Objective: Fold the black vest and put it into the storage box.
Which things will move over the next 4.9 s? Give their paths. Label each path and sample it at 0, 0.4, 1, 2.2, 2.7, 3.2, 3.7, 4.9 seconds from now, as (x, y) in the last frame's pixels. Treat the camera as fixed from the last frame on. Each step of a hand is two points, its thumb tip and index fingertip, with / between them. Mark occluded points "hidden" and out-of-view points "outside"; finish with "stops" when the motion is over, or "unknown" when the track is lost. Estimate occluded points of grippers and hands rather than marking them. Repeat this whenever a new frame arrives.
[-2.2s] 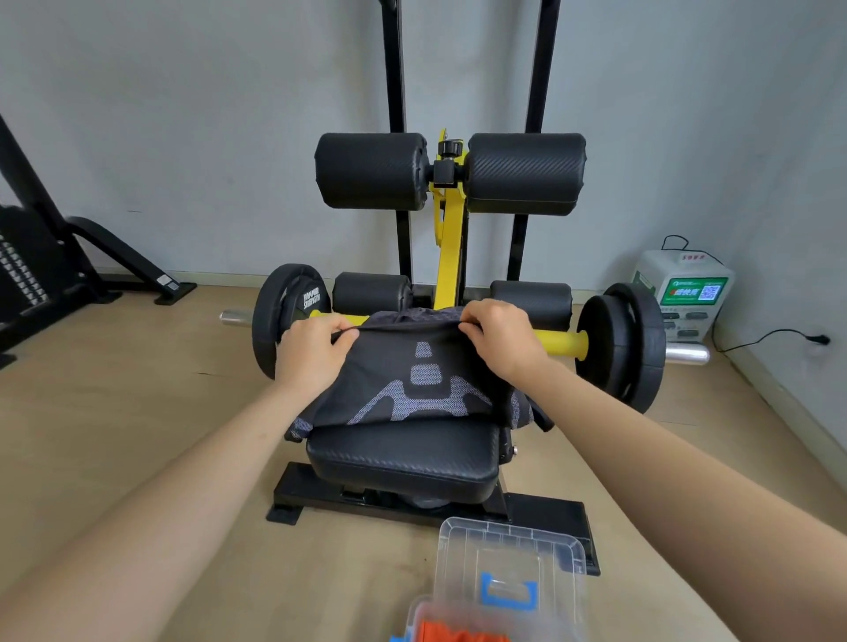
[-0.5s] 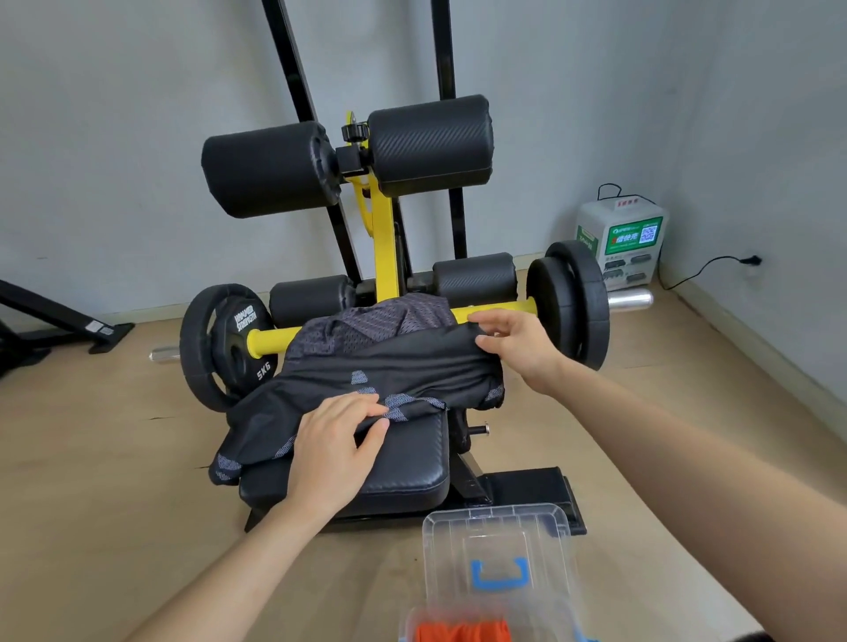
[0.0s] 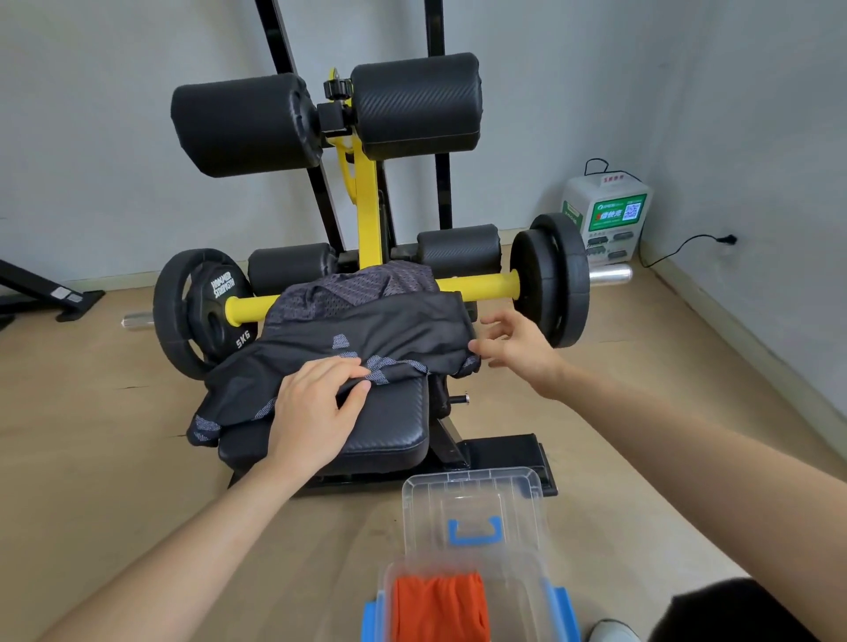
black vest with gray pattern: (344, 348) (345, 348) (341, 349) (330, 360) (325, 360) (342, 349) stops
left hand: (362, 384)/(366, 376) (363, 386)/(367, 377) (363, 384)/(369, 377) (78, 433)/(118, 412) (291, 422)/(306, 393) (325, 361)/(325, 359) (339, 377)/(336, 380) (348, 400)/(361, 373)
right hand: (469, 347)/(481, 325) (472, 363)/(482, 347) (466, 376)/(456, 365) (327, 398)/(314, 388) (392, 366)/(389, 354) (451, 396)/(453, 345) (481, 321)/(468, 316) (460, 305)/(452, 279)

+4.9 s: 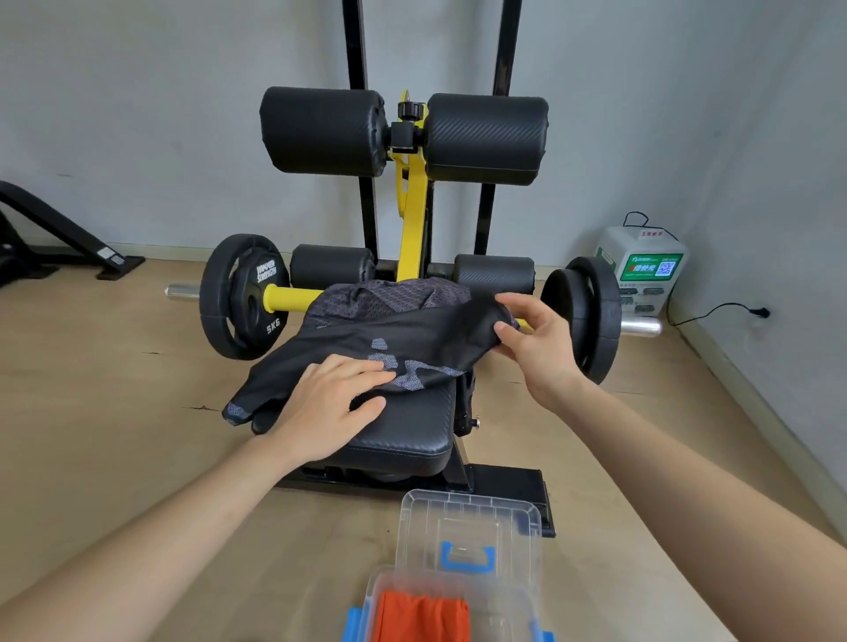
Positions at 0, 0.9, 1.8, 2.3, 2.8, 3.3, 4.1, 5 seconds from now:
black vest with gray pattern: (381, 351) (385, 352) (390, 356) (376, 371) (393, 370) (407, 373) (347, 385) (351, 402)
left hand: (381, 398)/(394, 376) (387, 351)/(388, 338) (365, 347)/(370, 320) (317, 373)/(321, 359) (372, 387)/(384, 362) (392, 425)/(400, 378) (331, 413)/(322, 342) (334, 376)/(321, 331)
right hand: (499, 327)/(496, 301) (415, 380)/(426, 334) (464, 352)/(443, 320) (431, 377)/(424, 347) (446, 379)/(434, 345) (446, 367)/(451, 339) (371, 410)/(361, 364) (378, 444)/(391, 374)

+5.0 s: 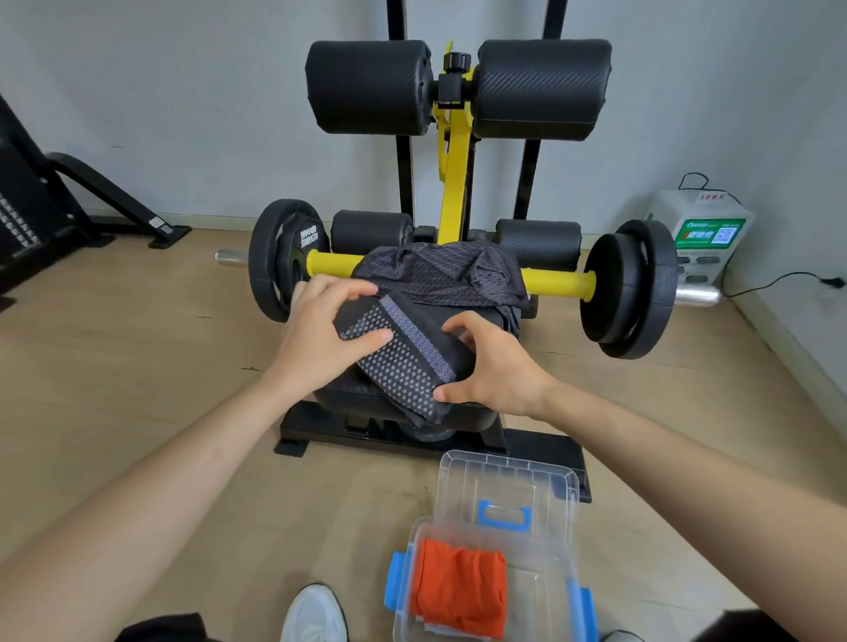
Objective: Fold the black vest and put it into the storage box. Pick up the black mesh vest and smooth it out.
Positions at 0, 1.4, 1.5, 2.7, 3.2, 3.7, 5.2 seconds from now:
black vest with gray pattern: (404, 357) (465, 579) stops
black mesh vest: (443, 274) (443, 274) (443, 274) (443, 274) (443, 274) (442, 278) (425, 337)
left hand: (389, 331)/(375, 288) (430, 571)/(436, 562) (424, 570)/(428, 542) (491, 559)/(500, 549) (459, 329)/(465, 317) (437, 301)/(432, 302) (360, 311)/(362, 300)
right hand: (432, 398)/(443, 332) (499, 589)/(517, 551) (498, 597)/(500, 552) (536, 496)/(527, 494) (507, 325)/(511, 309) (495, 317)/(495, 311) (495, 342)/(509, 339)

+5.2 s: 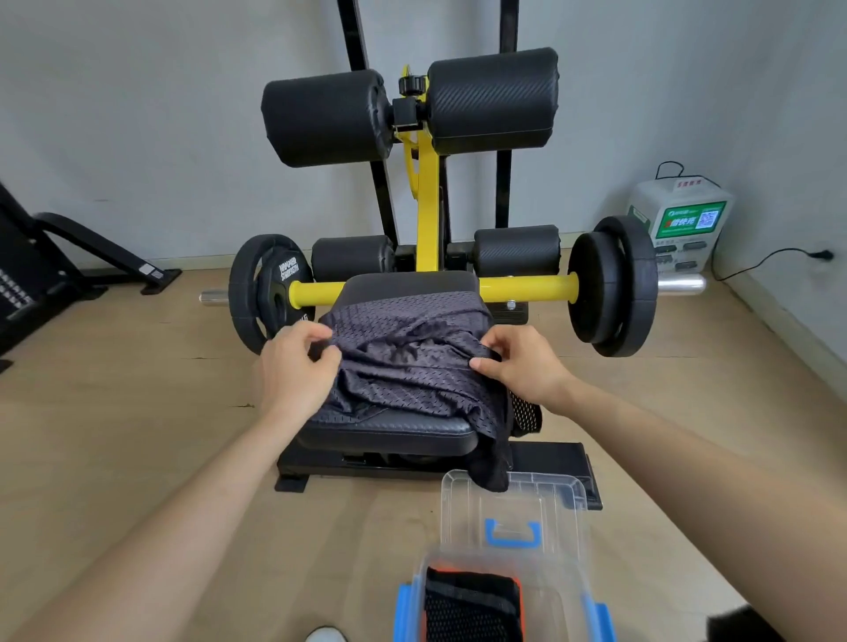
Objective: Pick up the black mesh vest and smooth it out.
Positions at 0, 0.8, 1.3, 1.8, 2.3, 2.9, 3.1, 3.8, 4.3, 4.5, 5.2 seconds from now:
black mesh vest: (408, 360) (416, 385) (428, 389) (446, 395) (440, 401) (429, 401) (433, 395) (647, 335) (664, 364) (657, 400) (610, 438)
left hand: (330, 345)/(333, 333) (329, 369)/(346, 324) (451, 389)/(443, 383) (478, 357)/(485, 301) (490, 330)/(491, 321) (462, 322)/(475, 322) (465, 262)/(481, 268) (659, 312)/(656, 299) (532, 280)/(544, 293) (547, 251)/(548, 272) (509, 294)/(497, 306)
right hand: (472, 361)/(486, 356) (500, 389)/(506, 387) (525, 344)/(512, 314) (542, 298)/(536, 295) (544, 318)/(521, 316) (520, 305)/(522, 296) (503, 281)/(540, 283) outside outside outside (768, 260)/(812, 285)

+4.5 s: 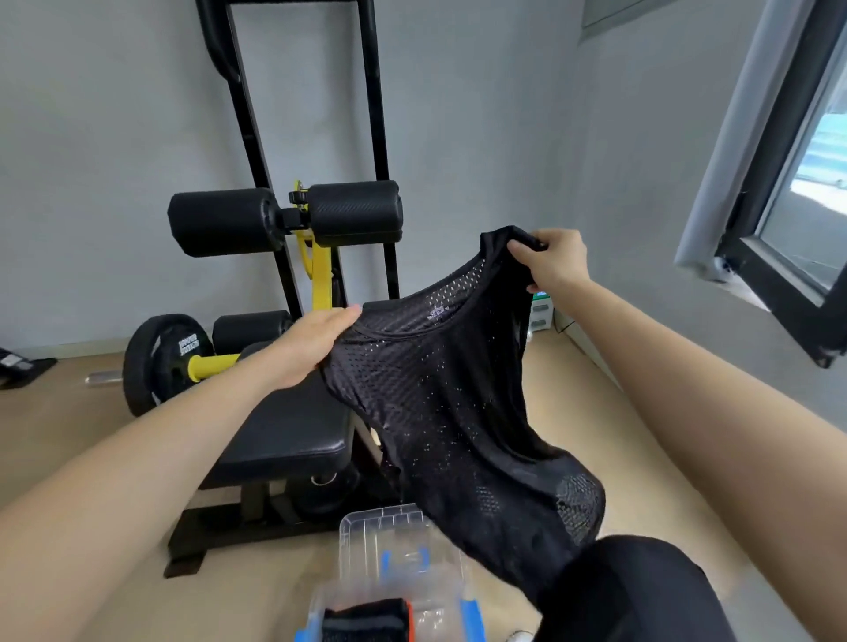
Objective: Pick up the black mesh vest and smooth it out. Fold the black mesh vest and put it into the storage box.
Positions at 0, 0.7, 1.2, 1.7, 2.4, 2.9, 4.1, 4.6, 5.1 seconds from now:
black mesh vest: (457, 404) (428, 434) (312, 456) (280, 423) (285, 419) (286, 420) (286, 417) (291, 421) (292, 421)
left hand: (365, 310)/(374, 324) (341, 337)/(338, 347) (164, 286)/(165, 301) (141, 303)/(142, 312) (192, 329)/(191, 334) (192, 328)/(192, 331) (290, 462)/(299, 439) (293, 463)/(299, 440) (382, 507)/(368, 452)
right hand: (513, 243)/(521, 258) (490, 310)/(505, 321) (422, 280)/(424, 291) (360, 270)/(358, 271) (338, 295)/(334, 303) (352, 297)/(347, 299) (358, 468)/(368, 470) (375, 489)/(382, 492) (372, 441)/(373, 430)

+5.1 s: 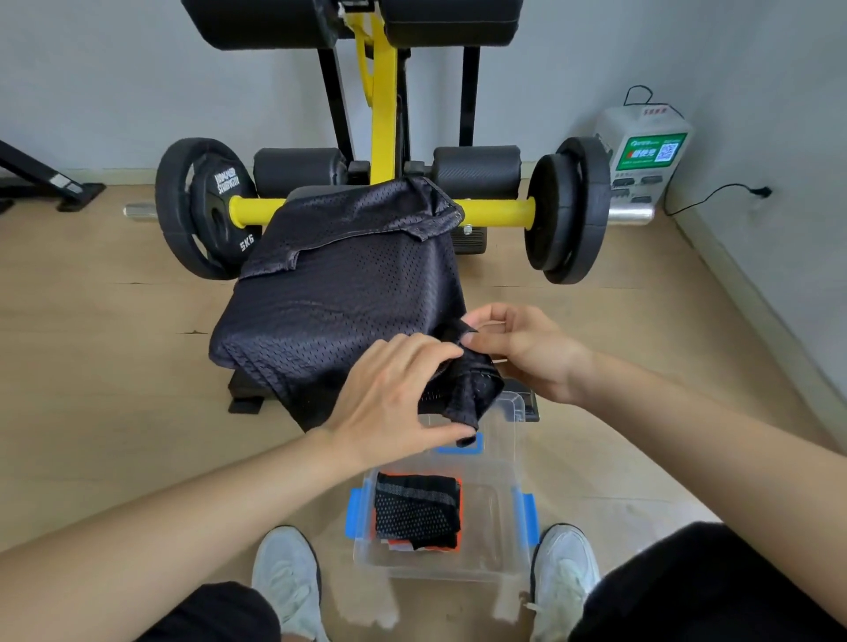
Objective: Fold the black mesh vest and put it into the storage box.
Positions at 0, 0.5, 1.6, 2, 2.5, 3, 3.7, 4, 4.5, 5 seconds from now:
black mesh vest: (357, 302) (359, 294) (359, 296) (358, 298) (345, 290) (348, 279) (334, 271) (328, 274) (333, 270) (351, 261)
left hand: (471, 428)/(455, 355) (446, 384)/(448, 381) (392, 370)/(392, 372) (362, 359)/(349, 359) (287, 279)/(262, 305) (284, 232)/(275, 222) (238, 372)/(227, 329) (180, 355)/(179, 331) (320, 366)/(305, 332) (298, 321)/(299, 324)
right hand: (461, 341)/(462, 328) (471, 346)/(479, 330) (485, 319)/(478, 325) (471, 313)/(472, 317) (436, 227)/(435, 237) (423, 198)/(423, 188) (324, 338)/(313, 294) (325, 338)/(316, 297) (372, 330)/(369, 290) (434, 337)/(431, 306)

